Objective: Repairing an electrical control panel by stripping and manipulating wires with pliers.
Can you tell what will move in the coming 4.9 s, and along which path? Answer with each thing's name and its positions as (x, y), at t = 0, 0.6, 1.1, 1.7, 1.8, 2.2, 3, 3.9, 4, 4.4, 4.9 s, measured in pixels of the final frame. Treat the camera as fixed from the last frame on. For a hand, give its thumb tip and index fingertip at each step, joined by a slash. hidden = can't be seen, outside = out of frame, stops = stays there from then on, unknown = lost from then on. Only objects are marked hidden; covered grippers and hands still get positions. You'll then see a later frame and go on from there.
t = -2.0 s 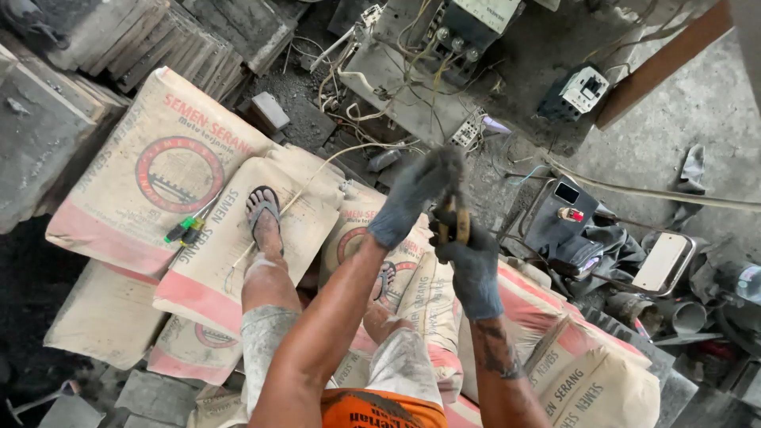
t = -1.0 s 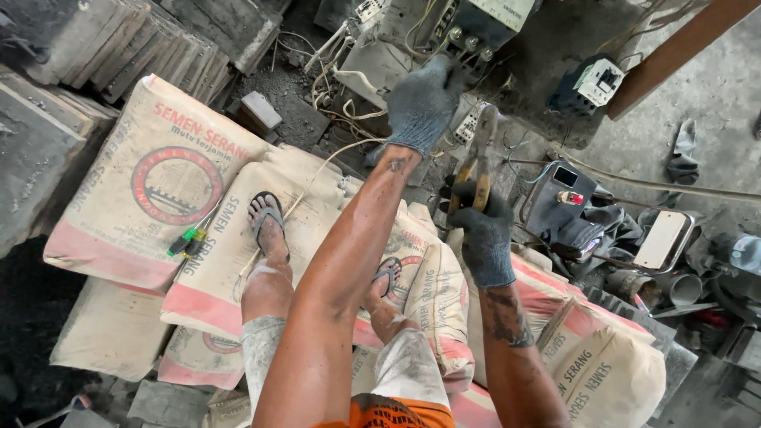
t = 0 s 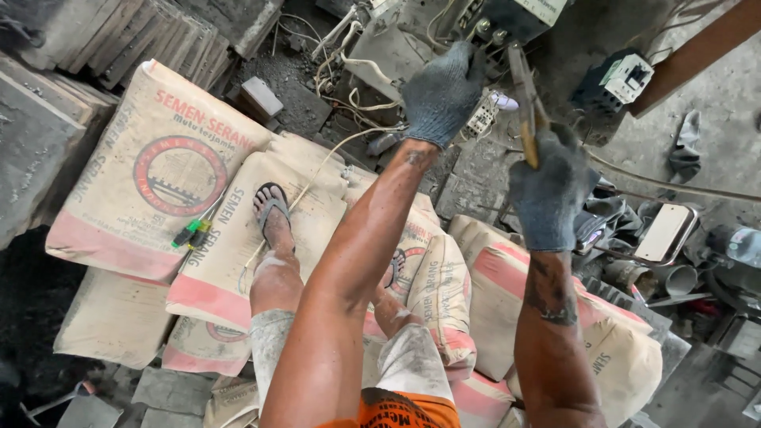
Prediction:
yellow-handled pliers: (528, 105) (530, 75) (538, 75) (537, 69) (537, 71) (533, 67) (550, 156) (548, 179) (546, 166) (559, 88) (545, 77)
left hand: (482, 51)/(469, 67) (481, 55)/(470, 69) (483, 53)/(463, 62) (489, 31)/(467, 48) (484, 26)/(477, 37) (486, 14)/(488, 11) (495, 71)/(492, 79) (402, 194)/(409, 187) (414, 186)/(418, 178) (478, 64)/(463, 66) (469, 68)/(470, 70)
right hand: (532, 158)/(534, 130) (540, 145)/(554, 102) (566, 127)/(570, 108) (583, 130)/(574, 98) (574, 117)/(575, 97) (582, 105)/(580, 96) (567, 207)/(569, 189) (546, 235)/(544, 209) (555, 223)/(552, 203) (589, 158)/(591, 121) (585, 132)/(583, 105)

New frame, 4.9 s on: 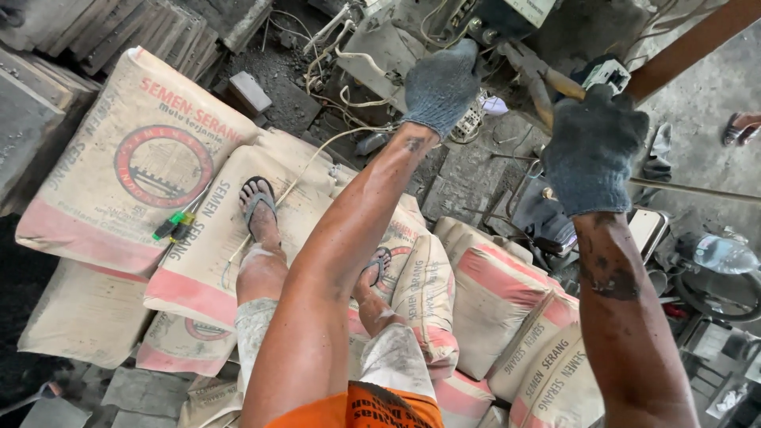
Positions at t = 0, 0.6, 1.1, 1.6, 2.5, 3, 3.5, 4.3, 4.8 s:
yellow-handled pliers: (536, 78) (540, 79) (557, 150) (577, 163) (532, 80) (559, 81) (514, 62) (518, 56) (521, 177)
left hand: (464, 67)/(465, 69) (501, 34)/(505, 49) (517, 50)/(507, 65) (504, 82)/(495, 84) (484, 83)/(482, 75) (368, 93)/(370, 78) (463, 48)/(460, 44) (486, 2)/(480, 9) (479, 66)/(478, 50)
right hand: (573, 133)/(571, 107) (565, 116)/(579, 96) (586, 201)/(586, 181) (593, 222)/(598, 194) (572, 134)/(567, 111) (583, 141)/(588, 110) (545, 128)/(552, 103) (560, 75)/(566, 95) (538, 229)/(540, 207)

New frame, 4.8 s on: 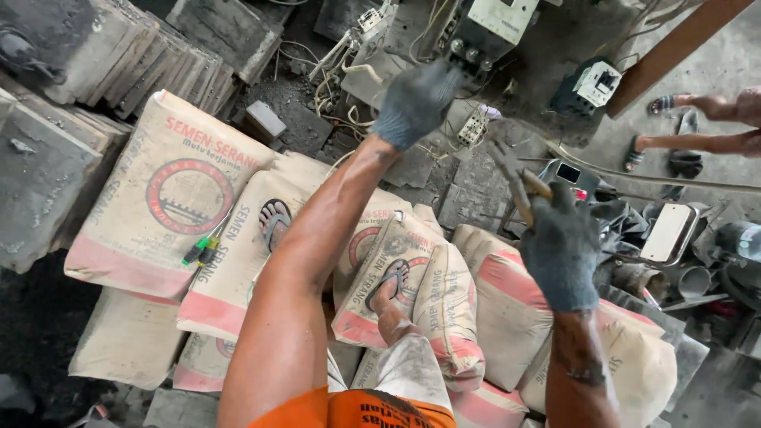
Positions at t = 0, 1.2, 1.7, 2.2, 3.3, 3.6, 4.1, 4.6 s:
yellow-handled pliers: (516, 178) (397, 262) (285, 195) hidden hidden (438, 182) (441, 171) (437, 155)
white cable with blue and yellow leads: (335, 165) (335, 165) (344, 173) (310, 185) (434, 174) (443, 159) (439, 140) (445, 98)
white cable with thin yellowish leads: (414, 48) (414, 48) (282, 176) hidden (274, 129) stops
left hand: (463, 77)/(461, 62) (279, 272)/(284, 276) (265, 267)/(269, 268) (246, 252)/(241, 254) (405, 195)/(398, 189) (424, 163)/(425, 164) (435, 138)/(429, 146) (436, 93)/(430, 89)
right hand: (538, 228)/(538, 206) (396, 293)/(392, 286) (284, 215)/(285, 210) unknown

